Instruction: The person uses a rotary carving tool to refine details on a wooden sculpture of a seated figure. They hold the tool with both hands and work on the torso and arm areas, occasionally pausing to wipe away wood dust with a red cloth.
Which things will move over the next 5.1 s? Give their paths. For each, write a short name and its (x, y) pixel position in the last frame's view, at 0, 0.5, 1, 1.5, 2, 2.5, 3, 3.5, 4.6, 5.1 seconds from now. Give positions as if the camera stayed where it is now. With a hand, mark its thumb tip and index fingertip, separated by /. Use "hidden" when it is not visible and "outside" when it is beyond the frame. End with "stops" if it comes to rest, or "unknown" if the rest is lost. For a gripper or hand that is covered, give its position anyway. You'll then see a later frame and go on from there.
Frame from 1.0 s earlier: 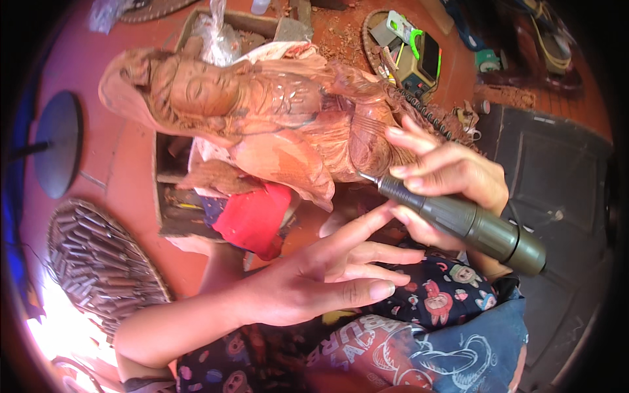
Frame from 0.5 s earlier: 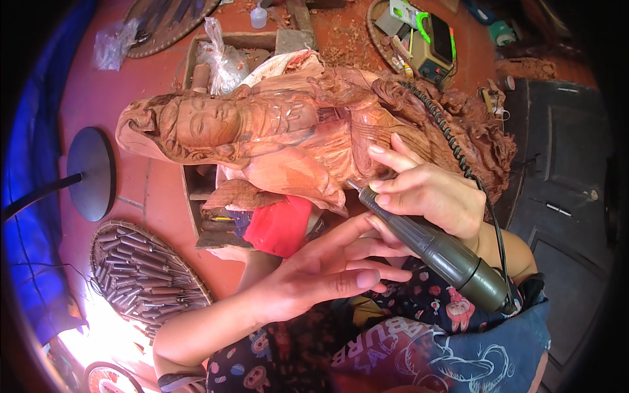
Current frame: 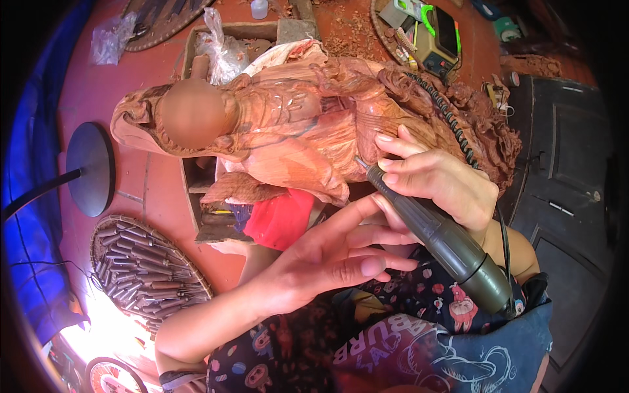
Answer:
dark green rotary carving tool: (438, 236) (440, 243) (498, 217) (482, 212) (473, 204) (487, 194) (474, 142) (463, 127) (475, 144) (483, 145)
left hand: (388, 263)/(392, 201) (381, 276)/(396, 216) (418, 295)/(437, 204) (419, 303)/(425, 208) (416, 285)/(416, 200) (419, 293)/(426, 197) (396, 327)/(426, 247) (359, 345)/(400, 265) (364, 349)/(403, 265) (364, 345)/(401, 261)
right hand: (385, 211)/(390, 183) (386, 215)/(389, 195) (440, 209)/(444, 181) (417, 207)/(425, 185) (414, 195)/(413, 170) (425, 197)/(425, 162) (398, 154)/(395, 121) (387, 138)/(381, 115) (402, 157)/(396, 130) (414, 165)/(402, 137)

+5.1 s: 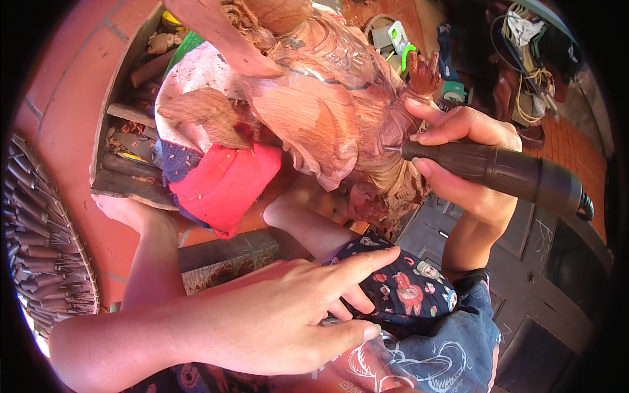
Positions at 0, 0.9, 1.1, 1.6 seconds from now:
right hand: (425, 163)/(428, 138) (419, 151)/(428, 127) (424, 162)/(428, 137) (411, 142)/(424, 123)

